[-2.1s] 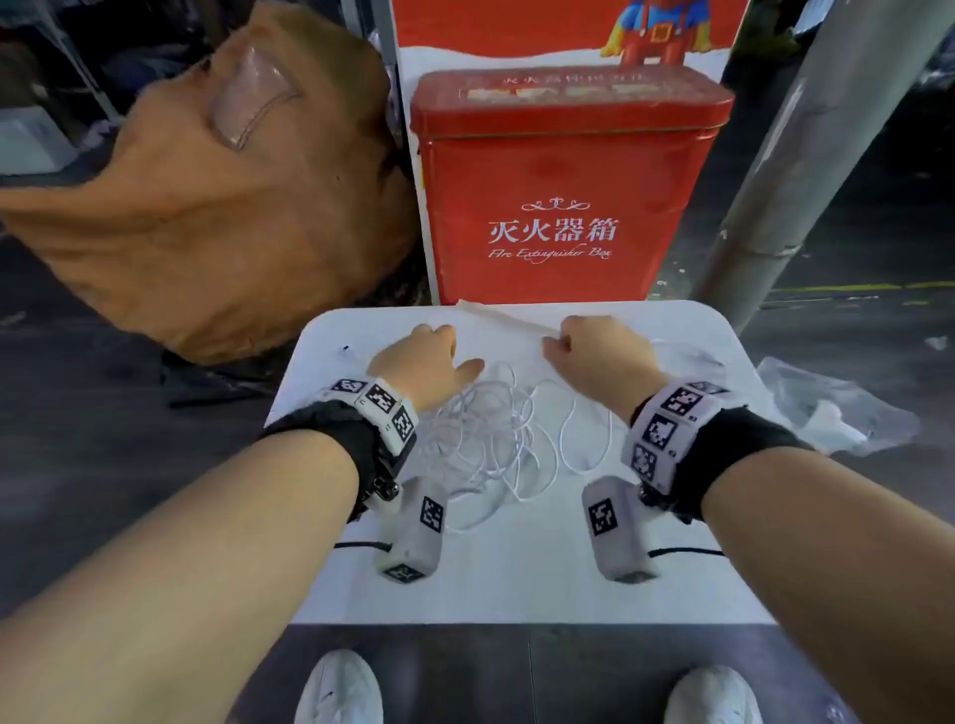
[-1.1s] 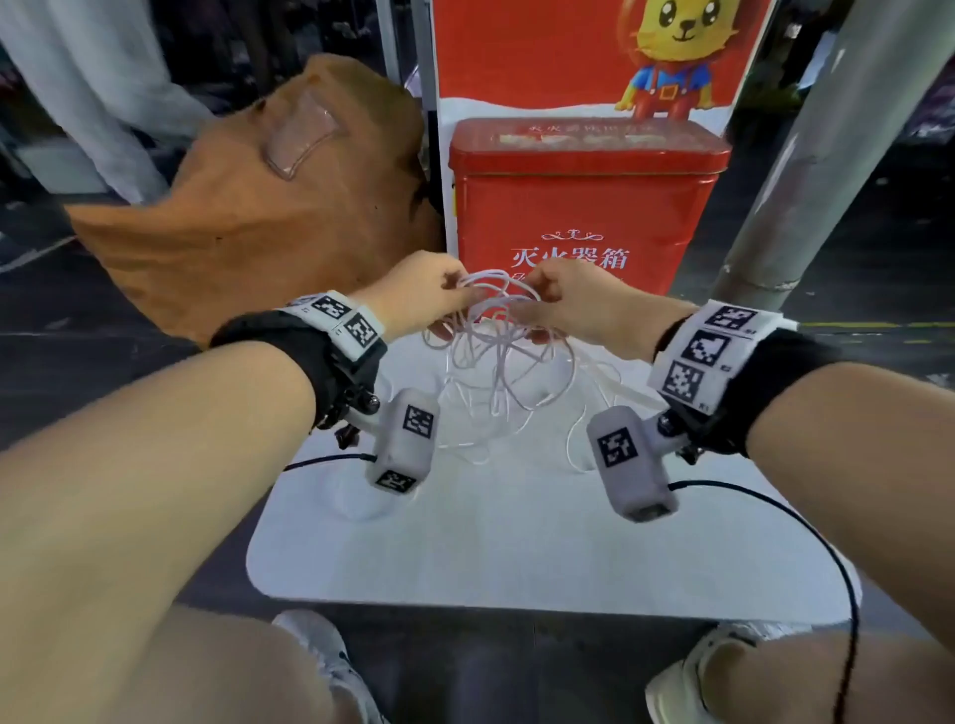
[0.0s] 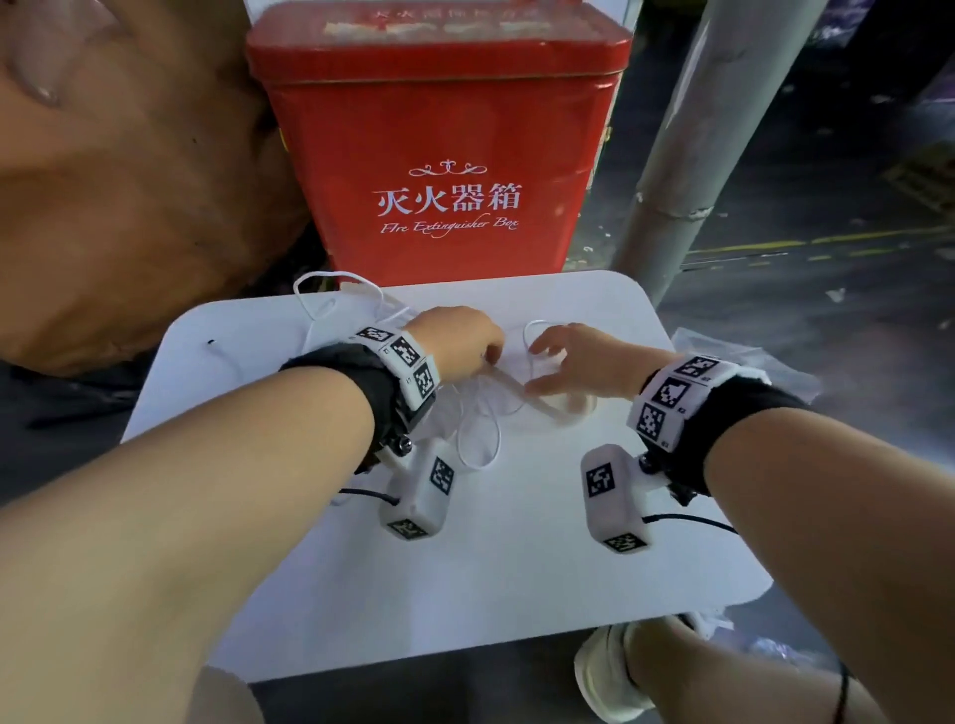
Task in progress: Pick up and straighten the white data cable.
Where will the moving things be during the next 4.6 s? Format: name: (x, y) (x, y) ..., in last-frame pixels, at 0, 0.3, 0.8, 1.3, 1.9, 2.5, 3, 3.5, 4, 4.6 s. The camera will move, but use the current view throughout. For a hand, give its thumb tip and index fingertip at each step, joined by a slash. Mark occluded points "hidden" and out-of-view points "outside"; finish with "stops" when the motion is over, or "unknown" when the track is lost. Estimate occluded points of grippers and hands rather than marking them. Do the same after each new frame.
white data cable: (470, 403) (456, 393) (427, 386) (395, 364) (359, 333) (337, 379) (353, 390) (336, 378) (327, 403) (333, 386)
translucent white strap: (537, 400) (503, 395) (481, 322) (523, 324) (341, 408) stops
left hand: (481, 357)/(492, 362) (476, 326)/(473, 335) (506, 325)/(475, 323) (410, 258)/(384, 298) (326, 130)/(309, 162) (279, 210)/(272, 253) (350, 229)/(353, 264) (107, 152)/(134, 172) (295, 144)/(269, 207) (286, 189)/(286, 250)
right hand: (523, 389)/(533, 352) (509, 391)/(514, 333) (481, 319)/(491, 324) (545, 339)/(544, 352) (342, 247)/(347, 235) (374, 158)/(371, 165) (377, 198)/(395, 208) (489, 141)/(472, 173) (308, 310)/(309, 323) (327, 221)/(343, 205)

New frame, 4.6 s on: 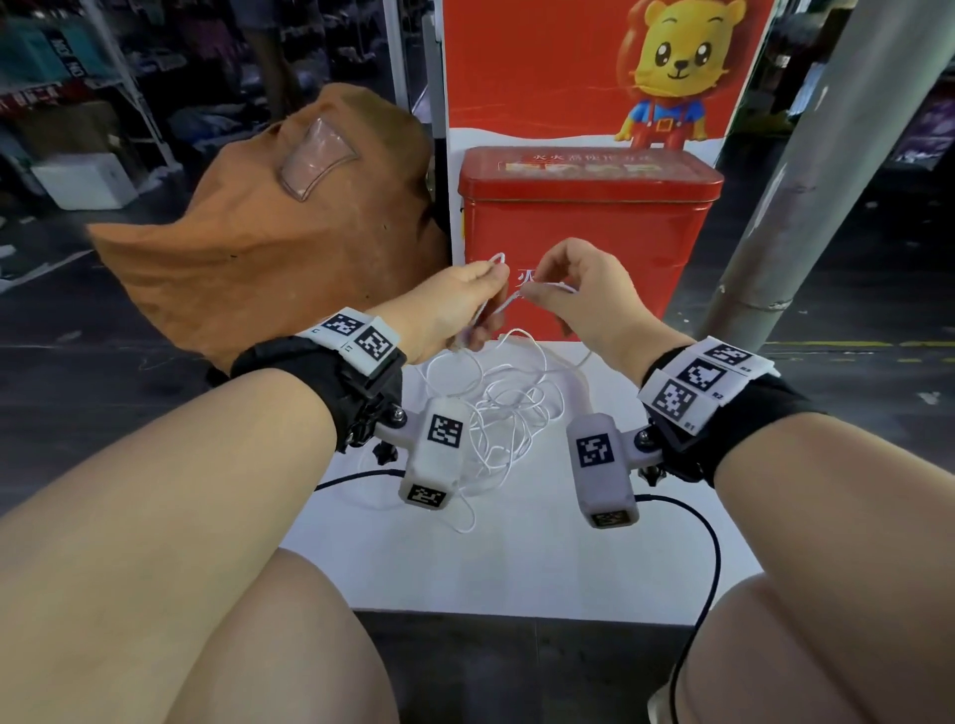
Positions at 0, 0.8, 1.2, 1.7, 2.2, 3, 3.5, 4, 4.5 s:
white data cable: (510, 388) (515, 377) (519, 381) (514, 370) (517, 373) (523, 377) (536, 371) (531, 375) (534, 367)
left hand: (505, 265)/(501, 299) (478, 236)/(483, 266) (507, 249)/(506, 279) (453, 226)/(459, 256) (479, 254)/(482, 282) (512, 236)/(479, 268) (488, 231)/(461, 272) (494, 247)/(481, 287) (472, 243)/(475, 266)
right hand: (523, 285)/(538, 276) (542, 243)/(543, 277) (521, 272)/(539, 312) (537, 279)/(544, 288) (547, 259)/(566, 273) (530, 260)/(547, 295) (578, 237)/(578, 264) (547, 269)/(554, 289) (581, 255)/(571, 259)

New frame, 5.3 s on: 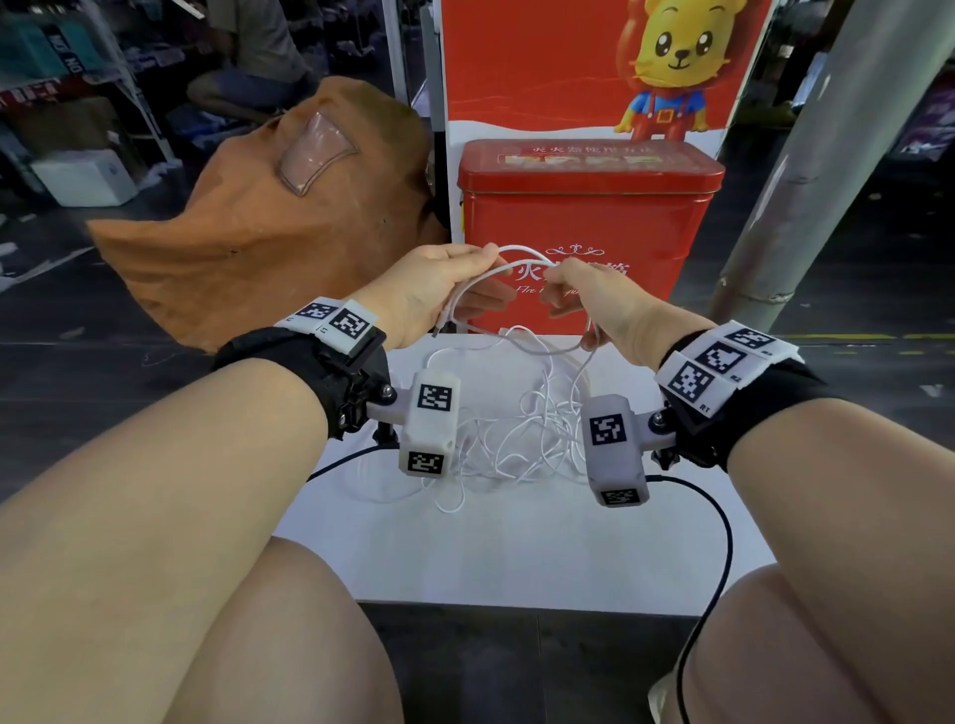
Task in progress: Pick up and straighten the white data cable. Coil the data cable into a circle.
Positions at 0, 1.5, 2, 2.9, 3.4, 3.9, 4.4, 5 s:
white data cable: (533, 366) (536, 338) (523, 339) (522, 341) (530, 348) (523, 349) (533, 346) (541, 341)
left hand: (494, 248)/(510, 268) (480, 213)/(445, 257) (480, 232)/(458, 258) (483, 222)/(459, 262) (417, 203)/(398, 223) (426, 232)/(414, 245) (442, 203)/(411, 236) (465, 208)/(436, 247)
right hand: (550, 271)/(556, 302) (595, 210)/(598, 244) (568, 226)/(574, 230) (583, 227)/(610, 224) (530, 302)/(530, 320) (585, 270)/(587, 276) (582, 286)/(569, 282) (604, 235)/(591, 252)

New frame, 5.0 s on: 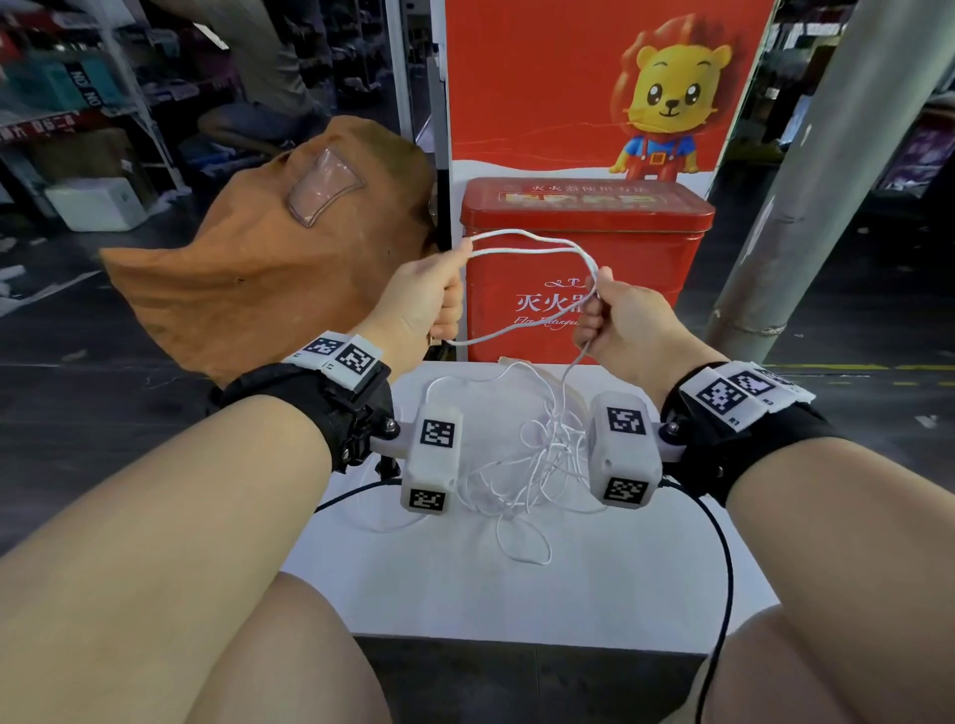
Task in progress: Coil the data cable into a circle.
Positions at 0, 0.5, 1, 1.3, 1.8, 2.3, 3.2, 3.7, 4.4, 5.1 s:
white data cable: (540, 373) (539, 357) (517, 337) (545, 364) (523, 337) (488, 330) (487, 304) (512, 335) (553, 399) (561, 360)
left hand: (468, 246)/(440, 283) (552, 330)/(544, 344) (485, 267)/(490, 276) (519, 303)/(506, 324) (520, 323)/(518, 325) (431, 266)/(431, 281) (465, 235)/(471, 242) (492, 277)/(494, 298) (543, 343)/(526, 366) (495, 262)/(473, 295)
right hand: (600, 272)/(588, 288) (632, 239)/(606, 252) (534, 366)/(533, 372) (549, 306)/(547, 319) (522, 317)/(533, 308) (561, 377)/(565, 411) (534, 445)/(534, 458) (533, 308)/(539, 316) (531, 355)/(525, 353) (623, 227)/(650, 288)

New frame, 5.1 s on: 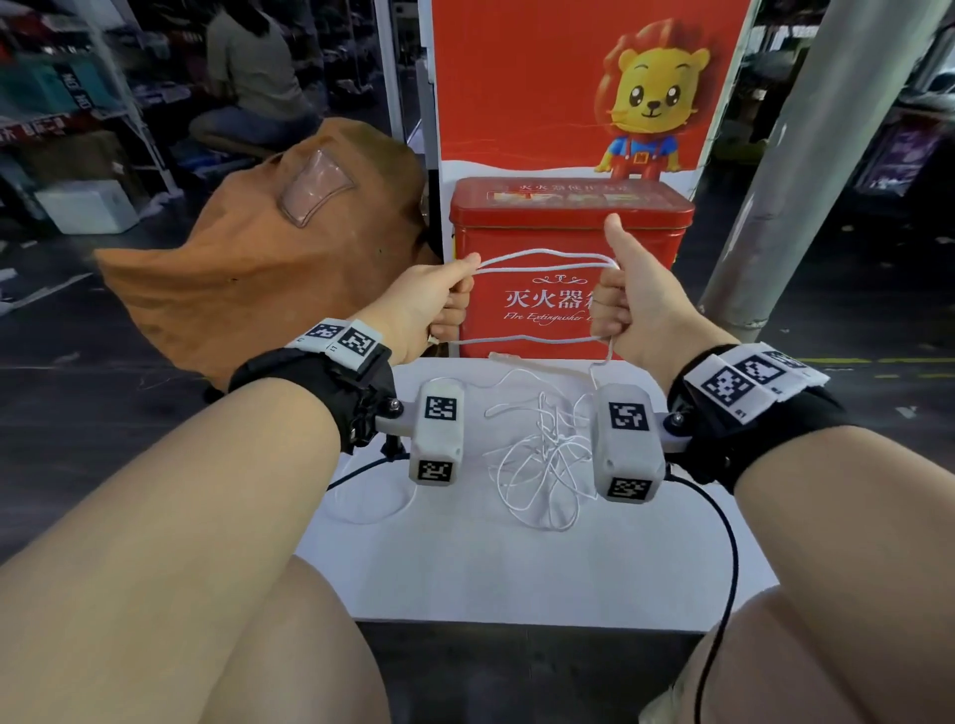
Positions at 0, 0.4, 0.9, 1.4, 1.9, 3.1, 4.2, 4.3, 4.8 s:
white data cable: (545, 351) (544, 343) (540, 349) (561, 316) (545, 313) (542, 304) (540, 323) (539, 324) (507, 338)
left hand: (481, 258)/(460, 289) (485, 258)/(468, 284) (471, 250)/(474, 271) (524, 304)/(522, 363) (531, 346)/(520, 365) (434, 232)/(518, 278) (511, 297)/(507, 284) (505, 294)/(499, 285) (508, 216)/(512, 234)
right hand: (601, 223)/(628, 280) (590, 249)/(608, 256) (597, 254)/(588, 272) (645, 213)/(642, 245) (645, 182)/(646, 221) (640, 203)/(658, 243) (655, 238)/(667, 263) (654, 241)/(660, 265) (576, 309)/(562, 319)

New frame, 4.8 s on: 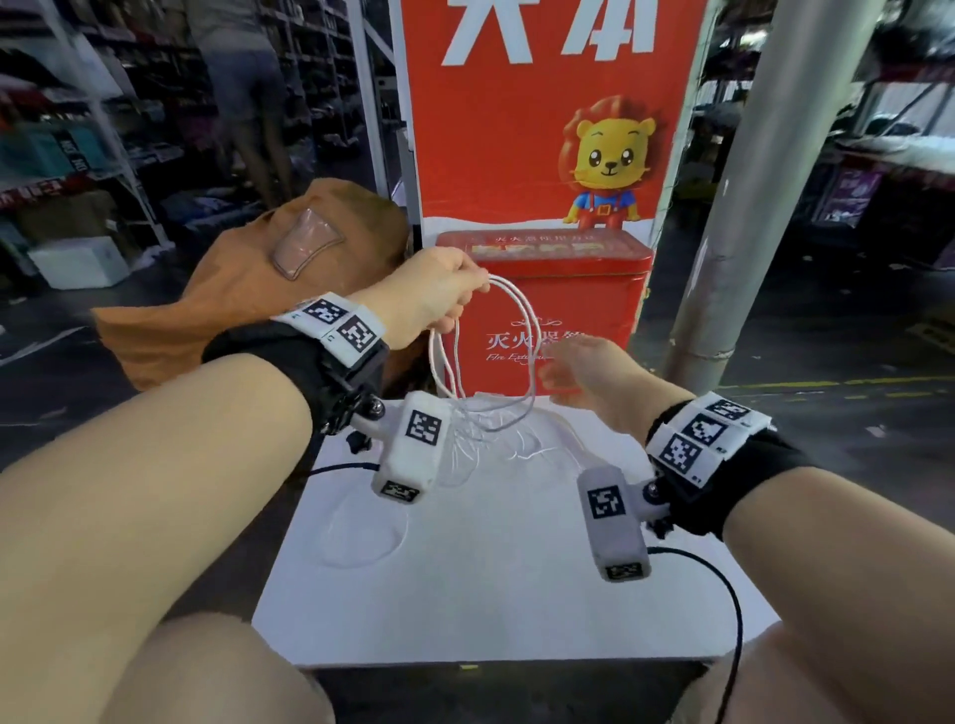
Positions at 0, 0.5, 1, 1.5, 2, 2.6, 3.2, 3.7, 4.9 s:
white data cable: (485, 381) (479, 230) (476, 408) (492, 423) (488, 409) (500, 404) (499, 415) (501, 416) (496, 384)
left hand: (481, 273)/(485, 289) (512, 47)/(500, 75) (475, 303)/(469, 312) (479, 338)/(473, 367) (454, 320)/(450, 332) (461, 318)/(457, 351) (470, 329)/(462, 358) (472, 345)/(478, 372) (440, 303)/(435, 335)
right hand: (548, 352)/(535, 361) (521, 261)/(508, 213) (489, 334)/(476, 341) (522, 348)/(505, 345) (503, 342)/(511, 336) (535, 346)/(541, 367) (509, 354)/(525, 355) (511, 332)/(530, 364) (539, 302)/(547, 336)

